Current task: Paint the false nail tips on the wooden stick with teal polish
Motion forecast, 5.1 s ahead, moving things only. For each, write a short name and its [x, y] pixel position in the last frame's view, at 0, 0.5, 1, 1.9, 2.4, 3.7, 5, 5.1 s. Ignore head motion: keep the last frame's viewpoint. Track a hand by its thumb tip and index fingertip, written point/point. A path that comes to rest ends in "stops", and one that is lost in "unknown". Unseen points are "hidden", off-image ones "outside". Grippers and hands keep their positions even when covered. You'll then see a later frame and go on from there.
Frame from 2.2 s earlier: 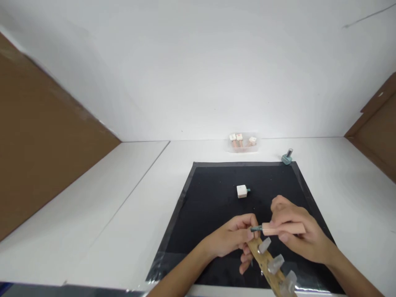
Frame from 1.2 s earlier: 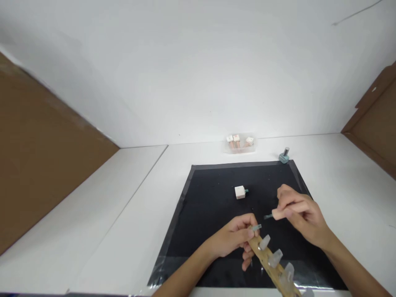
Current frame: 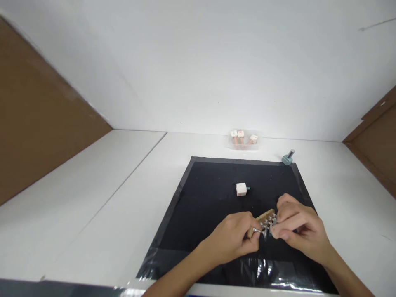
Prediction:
wooden stick with false nail tips: [264, 222] [262, 223] [263, 222] [276, 233] [278, 233] [273, 230] [281, 262] [281, 263]
polish brush with peach handle: [286, 225] [284, 220] [286, 222] [294, 203] [291, 209] [296, 217] stops
left hand: [255, 231]/[255, 236] [255, 232]/[256, 237] [254, 230]/[255, 236] [263, 217]/[255, 219] [266, 224]/[260, 225] [263, 226]/[259, 227] [258, 222]/[253, 225] [258, 222]/[254, 226]
right hand: [279, 231]/[276, 235] [278, 226]/[277, 231] [281, 228]/[278, 230] [295, 202]/[289, 210] [285, 208]/[286, 216] [290, 219]/[289, 223] [289, 219]/[287, 220] [289, 220]/[287, 220]

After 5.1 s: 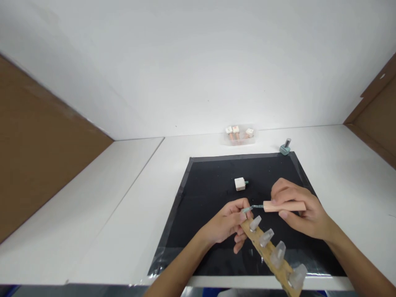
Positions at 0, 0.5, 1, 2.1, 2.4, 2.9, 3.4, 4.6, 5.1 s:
wooden stick with false nail tips: [270, 251] [266, 253] [269, 253] [275, 261] [276, 262] [276, 241] [271, 227] stops
polish brush with peach handle: [280, 206] [282, 208] [278, 211] [286, 207] [285, 204] [286, 186] [272, 179] [279, 203] [273, 222]
white square polish bottle: [240, 184] [240, 184] [240, 184] [240, 184] [240, 184] [240, 184] [240, 184] [224, 180] [232, 188]
left hand: [247, 214]/[245, 218] [249, 215]/[247, 220] [254, 217]/[250, 220] [256, 226]/[252, 225] [256, 227]/[252, 225] [257, 220]/[252, 220] [251, 226]/[246, 211] [217, 180]/[232, 170] [226, 192]/[237, 174]
right hand: [275, 209]/[271, 210] [276, 210]/[271, 214] [275, 212]/[269, 219] [277, 208]/[279, 214] [275, 205]/[278, 213] [280, 182]/[285, 197] [269, 179]/[267, 180] [275, 204]/[274, 205] [274, 220]/[265, 226]

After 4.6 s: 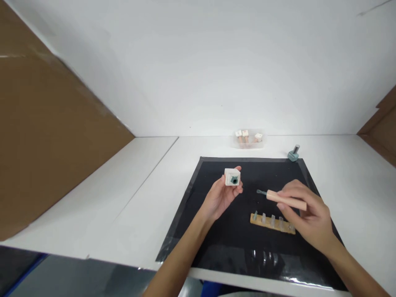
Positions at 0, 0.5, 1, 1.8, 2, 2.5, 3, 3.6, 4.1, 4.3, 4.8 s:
polish brush with peach handle: [283, 199] [277, 215] [274, 212] [265, 199] [263, 201] [263, 198] stops
white square polish bottle: [232, 177] [240, 184] [236, 181] [238, 185] [236, 183] [238, 181] [240, 182] [241, 184] [238, 181] [235, 180] [222, 175]
left hand: [227, 174]/[240, 168] [235, 185]/[245, 171] [233, 186]/[240, 169] [235, 186]/[237, 171] [234, 184]/[234, 171] [233, 182]/[236, 170] [235, 185]/[238, 173] [236, 187]/[238, 175] [232, 184]/[235, 172] [230, 182]/[235, 171] [222, 177]/[227, 167]
right hand: [280, 200]/[278, 199] [278, 214]/[269, 215] [274, 215]/[266, 211] [262, 199]/[261, 202] [259, 200]/[262, 205] [260, 200]/[257, 198] [261, 200]/[258, 198] stops

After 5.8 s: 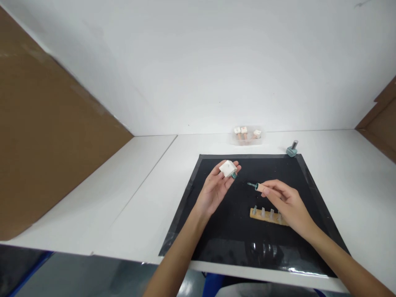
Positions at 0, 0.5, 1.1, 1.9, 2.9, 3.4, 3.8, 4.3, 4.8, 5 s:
wooden stick with false nail tips: [270, 217] [270, 217] [270, 217] [270, 217] [270, 212] [260, 193] [254, 198] [250, 212] [252, 217] [252, 217]
polish brush with peach handle: [265, 189] [272, 180] [282, 170] [281, 171] [285, 167] [275, 175] [267, 180] [274, 188] [269, 198] [270, 199]
white square polish bottle: [228, 169] [241, 180] [242, 182] [242, 180] stops
left hand: [226, 170]/[227, 162] [244, 180]/[240, 176] [244, 181]/[240, 179] [241, 178]/[242, 177] [256, 217]/[252, 207] [249, 200]/[240, 191] [244, 194]/[243, 193] [246, 199]/[241, 201] [249, 204]/[244, 204] [250, 204]/[243, 204]
right hand: [264, 189]/[259, 190] [272, 179]/[267, 180] [281, 169]/[276, 170] [279, 170]/[277, 172] [284, 165]/[281, 166] [276, 174]/[271, 177] [268, 179]/[263, 178] [275, 185]/[274, 187] [266, 199]/[267, 200] [267, 201]/[267, 202]

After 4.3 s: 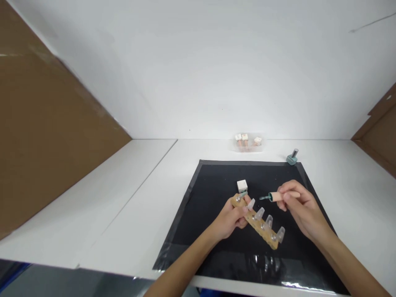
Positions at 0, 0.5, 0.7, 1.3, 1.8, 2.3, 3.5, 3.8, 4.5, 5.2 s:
wooden stick with false nail tips: [257, 221] [259, 227] [260, 226] [260, 227] [260, 228] [260, 223] [260, 213] [260, 213] [263, 219] [264, 218]
polish brush with peach handle: [280, 196] [276, 207] [277, 208] [277, 210] [281, 210] [278, 207] [275, 208] [275, 209] [275, 209] [286, 208]
left hand: [253, 207]/[247, 210] [256, 213]/[249, 213] [257, 212]/[249, 212] [257, 212]/[250, 212] [258, 213]/[249, 213] [256, 212]/[250, 213] [259, 209]/[254, 212] [258, 210]/[253, 212] [259, 211]/[252, 211] [266, 217]/[257, 218]
right hand: [282, 193]/[280, 195] [273, 208]/[274, 208] [274, 209]/[274, 211] [275, 211]/[276, 214] [276, 210]/[277, 212] [275, 205]/[274, 208] [271, 202]/[278, 215] [269, 206]/[278, 216] [272, 212]/[279, 220] [287, 204]/[284, 207]

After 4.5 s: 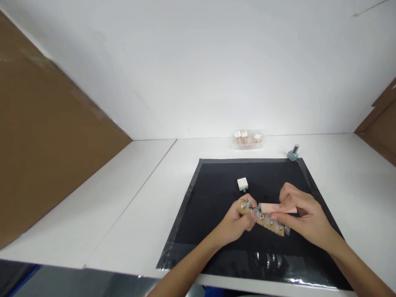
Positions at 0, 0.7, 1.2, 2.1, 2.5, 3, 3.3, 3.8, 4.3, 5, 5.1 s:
wooden stick with false nail tips: [262, 219] [264, 217] [264, 219] [264, 221] [265, 221] [267, 226] [267, 227] [266, 224] [267, 226] stops
polish brush with peach handle: [275, 209] [286, 208] [286, 209] [288, 208] [284, 210] [289, 203] [288, 203] [290, 209] [289, 211] [286, 206] [287, 204]
left hand: [258, 211]/[252, 211] [265, 216]/[257, 218] [264, 222]/[258, 219] [262, 226]/[258, 222] [266, 225]/[258, 221] [265, 223]/[258, 221] [265, 224]/[258, 223] [267, 223]/[259, 223] [266, 228]/[260, 225] stops
right hand: [271, 211]/[280, 220] [287, 204]/[284, 206] [285, 204]/[285, 207] [279, 199]/[285, 208] [278, 202]/[284, 211] [283, 196]/[288, 205] [283, 197]/[288, 207] [281, 199]/[288, 210] [280, 199]/[287, 212] [278, 198]/[285, 212] [281, 196]/[287, 209]

